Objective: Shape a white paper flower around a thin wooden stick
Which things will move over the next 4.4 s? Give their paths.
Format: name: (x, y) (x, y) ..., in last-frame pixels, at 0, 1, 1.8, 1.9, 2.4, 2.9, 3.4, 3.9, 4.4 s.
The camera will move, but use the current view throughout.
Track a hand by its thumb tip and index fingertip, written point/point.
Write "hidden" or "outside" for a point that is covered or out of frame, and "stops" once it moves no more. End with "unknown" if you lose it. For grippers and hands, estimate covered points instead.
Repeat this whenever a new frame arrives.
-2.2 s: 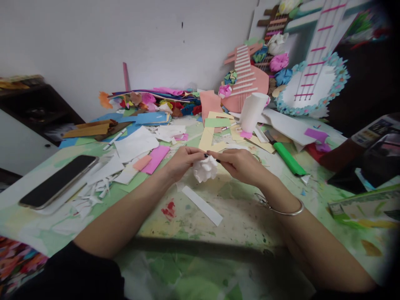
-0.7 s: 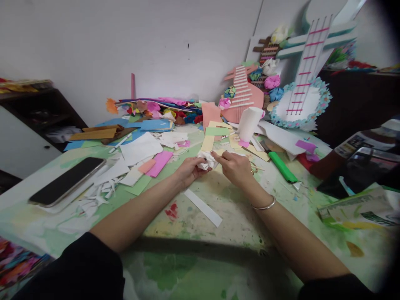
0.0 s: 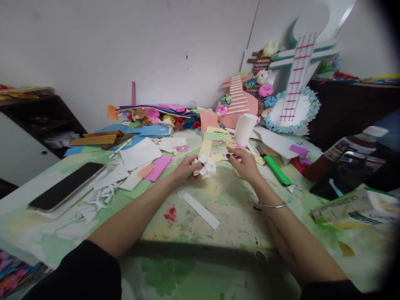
white paper flower: (205, 167) (208, 169) (212, 164) (212, 163) (213, 163) (211, 164) (210, 168) (208, 171) (207, 170)
thin wooden stick: (229, 156) (260, 172) stops
left hand: (204, 167)/(206, 164) (204, 168)/(210, 164) (205, 170)/(210, 162) (207, 170)/(210, 159) (203, 168)/(206, 156) (201, 164)/(205, 155) (207, 180)/(213, 158) (210, 180)/(215, 164) (212, 179)/(215, 162)
right hand: (230, 158)/(226, 150) (210, 171)/(206, 166) (210, 167)/(213, 165) (211, 167)/(213, 164) (215, 165)/(215, 157) (213, 166)/(212, 159) (211, 167)/(211, 161) (210, 173)/(208, 169) (210, 171)/(210, 163)

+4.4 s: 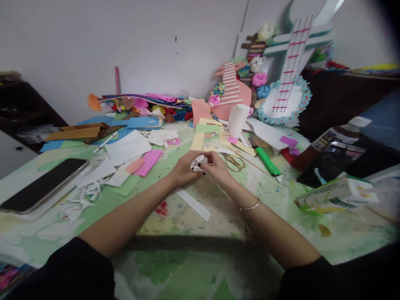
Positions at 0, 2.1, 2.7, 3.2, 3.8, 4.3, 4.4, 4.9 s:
blue hot glue gun: hidden hidden hidden outside (254, 169) (253, 170) (252, 170) (256, 171)
left hand: (204, 172)/(207, 155) (200, 167)/(194, 156) (200, 166)/(195, 157) (203, 169)/(201, 160) (205, 173)/(203, 163) stops
right hand: (202, 164)/(202, 156) (343, 237)/(345, 226) unknown

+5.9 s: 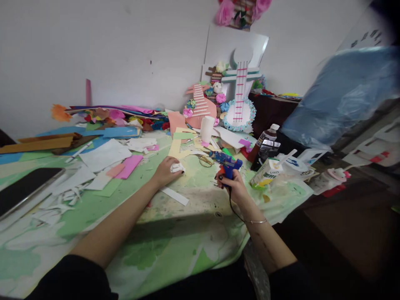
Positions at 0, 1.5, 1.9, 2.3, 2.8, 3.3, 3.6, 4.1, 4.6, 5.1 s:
blue hot glue gun: (227, 163) (228, 179) (230, 175) (230, 177) (229, 173) stops
white and green drink carton: (266, 174) (266, 174) (268, 173) (263, 172) (265, 175) (270, 180) (271, 176) (277, 193) (286, 221) (252, 209)
left hand: (182, 170)/(180, 163) (223, 182)/(225, 179) (224, 178)/(227, 175) (223, 179)/(225, 178) (272, 162)/(271, 163) (273, 168)/(276, 172) (280, 171)/(278, 169) (280, 171)/(278, 174) (239, 180)/(244, 179) (217, 193)/(222, 190)
right hand: (220, 179)/(222, 174) (264, 179)/(290, 173) (259, 174)/(275, 170) (255, 176)/(270, 170) (252, 181)/(267, 176) (255, 185)/(268, 180) (254, 186)/(265, 175) (257, 180)/(262, 170) (270, 220)/(268, 197) (252, 220)/(249, 193)

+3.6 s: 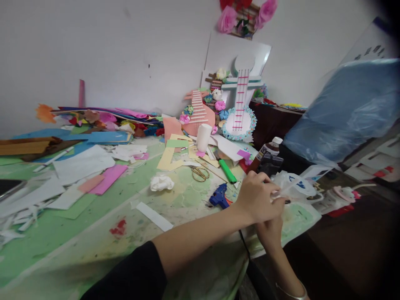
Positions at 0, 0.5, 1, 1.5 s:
white and green drink carton: (273, 200) (280, 227) (297, 285) (250, 267)
left hand: (284, 197)/(282, 193) (285, 197)/(282, 200) (233, 209)/(240, 206) (207, 220)/(213, 216)
right hand: (253, 210)/(265, 196) (255, 204)/(262, 191) (273, 280)/(269, 240) (246, 296)/(242, 251)

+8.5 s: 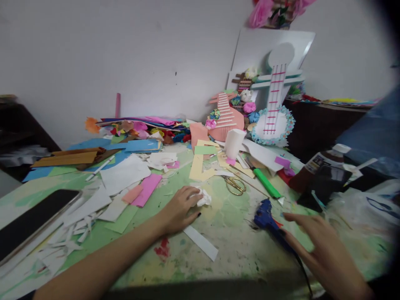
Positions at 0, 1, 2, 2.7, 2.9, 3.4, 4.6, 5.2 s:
white paper flower: (202, 197) (199, 198) (199, 198) (204, 185) (207, 183) (202, 190) (201, 190) (197, 188)
blue hot glue gun: (267, 219) (272, 190) (275, 195) stops
left hand: (197, 212)/(205, 198) (199, 207)/(199, 184) (199, 208)/(203, 183) (213, 204)/(204, 170) (209, 204)/(203, 172) (203, 203)/(202, 177) (203, 201)/(200, 180) (200, 196)/(198, 178)
right hand: (288, 238)/(287, 223) (272, 197)/(276, 193) (211, 179)/(215, 190) (207, 192)/(201, 182) (214, 191)/(205, 179) (211, 181)/(199, 187) (209, 190)/(203, 181) (207, 201)/(202, 183)

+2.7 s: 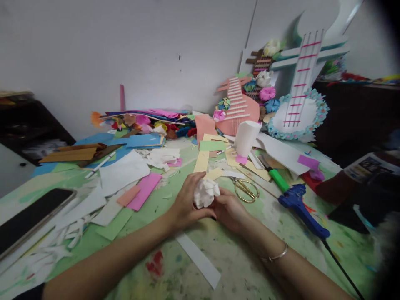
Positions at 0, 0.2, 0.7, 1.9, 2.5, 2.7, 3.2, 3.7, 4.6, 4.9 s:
white paper flower: (206, 193) (210, 190) (203, 199) (202, 199) (197, 195) (198, 194) (200, 193) (197, 199) stops
left hand: (216, 218)/(207, 175) (211, 217)/(205, 177) (204, 216)/(203, 184) (204, 212)/(201, 185) (201, 206)/(200, 183) (203, 208)/(200, 183) (201, 208)/(199, 184) (197, 203)/(194, 187) (201, 202)/(200, 189) (199, 200)/(198, 189)
right hand: (210, 201)/(203, 187) (218, 200)/(208, 185) (215, 187)/(201, 194) (212, 201)/(205, 187) (209, 215)/(204, 189) (207, 209)/(206, 187) (205, 203)/(210, 181) (208, 199)/(207, 183) (213, 199)/(202, 191) (215, 200)/(199, 190)

